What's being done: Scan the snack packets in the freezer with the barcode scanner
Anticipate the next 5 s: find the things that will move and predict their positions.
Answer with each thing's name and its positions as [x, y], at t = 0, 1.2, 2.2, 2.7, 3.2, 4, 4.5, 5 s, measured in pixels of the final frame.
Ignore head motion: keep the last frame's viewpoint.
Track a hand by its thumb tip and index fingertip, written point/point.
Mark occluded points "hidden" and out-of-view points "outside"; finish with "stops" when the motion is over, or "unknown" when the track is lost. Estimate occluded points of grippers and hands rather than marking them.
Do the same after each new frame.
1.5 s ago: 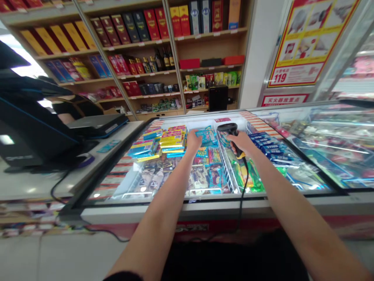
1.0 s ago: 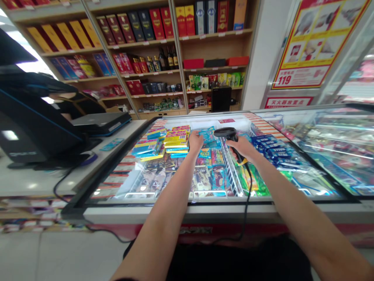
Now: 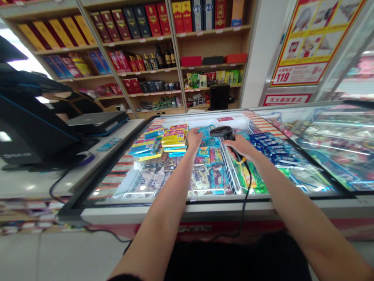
black barcode scanner: [226, 136] [257, 123] [227, 136] [228, 135] stops
blue snack packet: [207, 136] [242, 137] stops
left hand: [201, 134]/[200, 130] [229, 135]/[228, 132] [207, 145]/[201, 139] [203, 139]/[203, 139] [199, 135]/[199, 133] stops
right hand: [223, 143]/[229, 145] [250, 127]/[251, 129] [223, 144]/[228, 143] [224, 143]/[229, 142] [225, 142]/[231, 143] stops

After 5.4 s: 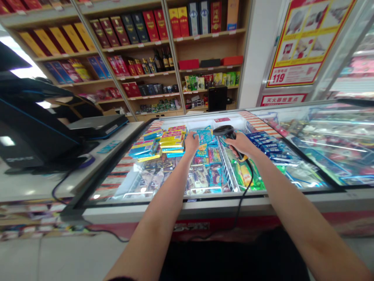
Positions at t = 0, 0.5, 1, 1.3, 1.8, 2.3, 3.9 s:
black barcode scanner: [227, 133] [229, 134] [250, 127] [254, 124] [251, 124] [250, 124] [231, 134]
blue snack packet: [205, 136] [205, 136] [216, 140] [235, 144] [241, 140] [242, 134] [238, 134]
left hand: [196, 137]/[197, 134] [196, 137]/[197, 135] [210, 138]/[206, 138] [228, 148]/[225, 147] [241, 150]/[232, 137] [238, 141]/[229, 132] unknown
right hand: [224, 143]/[230, 144] [226, 142]/[233, 145] [244, 132]/[248, 133] [247, 130]/[251, 131] [245, 130]/[246, 131] [242, 129]/[243, 131] [227, 143]/[232, 143]

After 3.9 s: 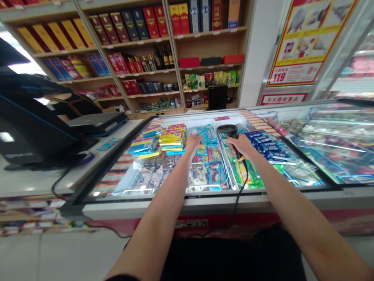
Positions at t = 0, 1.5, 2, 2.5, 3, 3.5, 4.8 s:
black barcode scanner: [230, 133] [224, 138] [247, 125] [248, 124] [245, 124] hidden [228, 135]
blue snack packet: hidden [204, 135] [217, 137] [236, 132] stops
right hand: [226, 141]/[231, 141] [221, 147]/[228, 147] [240, 130]/[244, 131] [240, 129]/[244, 130] [237, 130]/[242, 131] unknown

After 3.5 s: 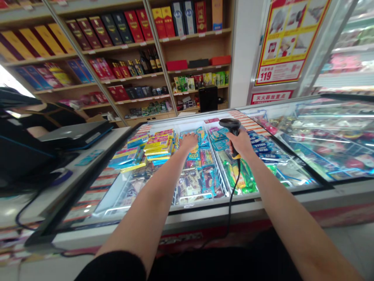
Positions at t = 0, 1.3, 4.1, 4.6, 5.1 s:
black barcode scanner: hidden [217, 140] [228, 131] [222, 135] [218, 138]
blue snack packet: [195, 140] [194, 144] [218, 141] [218, 141] hidden
left hand: [195, 138]/[197, 139] [193, 143]/[189, 140] [198, 144]/[191, 144] [196, 153]/[193, 147] [192, 144]/[188, 139]

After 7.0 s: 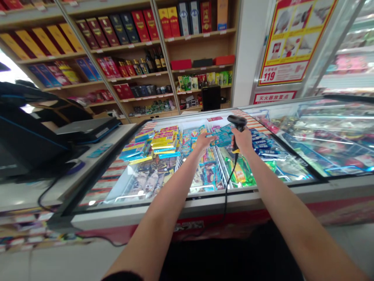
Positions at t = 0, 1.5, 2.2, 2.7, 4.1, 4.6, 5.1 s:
black barcode scanner: [238, 125] [232, 128] [207, 137] [206, 137] [215, 136] [213, 139] [214, 139]
yellow and pink snack packet: [165, 135] [165, 135] [165, 135] [165, 137] [191, 135] stops
right hand: [231, 130]/[234, 130] [225, 133]/[230, 134] [202, 142]/[206, 143] [201, 144]/[205, 144] [211, 143]/[215, 144] [210, 146]/[214, 147] [211, 147]/[216, 148]

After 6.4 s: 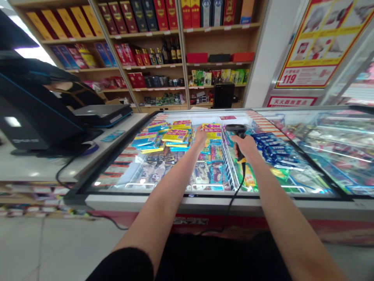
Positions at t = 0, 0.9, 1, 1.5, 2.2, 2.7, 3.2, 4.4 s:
black barcode scanner: [237, 133] [234, 135] [234, 135] [215, 139] [205, 138] [204, 138] [206, 138] [232, 131]
yellow and pink snack packet: [212, 131] [217, 135] [217, 136] [214, 139] stops
yellow and pink snack packet: [176, 135] [176, 135] [176, 135] [179, 134] [180, 132] [183, 130] [184, 130] [207, 127]
left hand: [209, 129]/[206, 125] [211, 134]/[213, 127] [208, 131]/[209, 125] [176, 132]/[173, 132] [176, 126]/[174, 129] [178, 127]/[176, 127] [179, 126]/[176, 127] [202, 123]/[199, 125]
right hand: [229, 138]/[234, 140] [227, 139]/[232, 142] [226, 140]/[232, 142] [212, 141]/[215, 147] [200, 143]/[205, 148] [200, 145]/[204, 151] [202, 145]/[206, 152] [227, 135]/[232, 141]

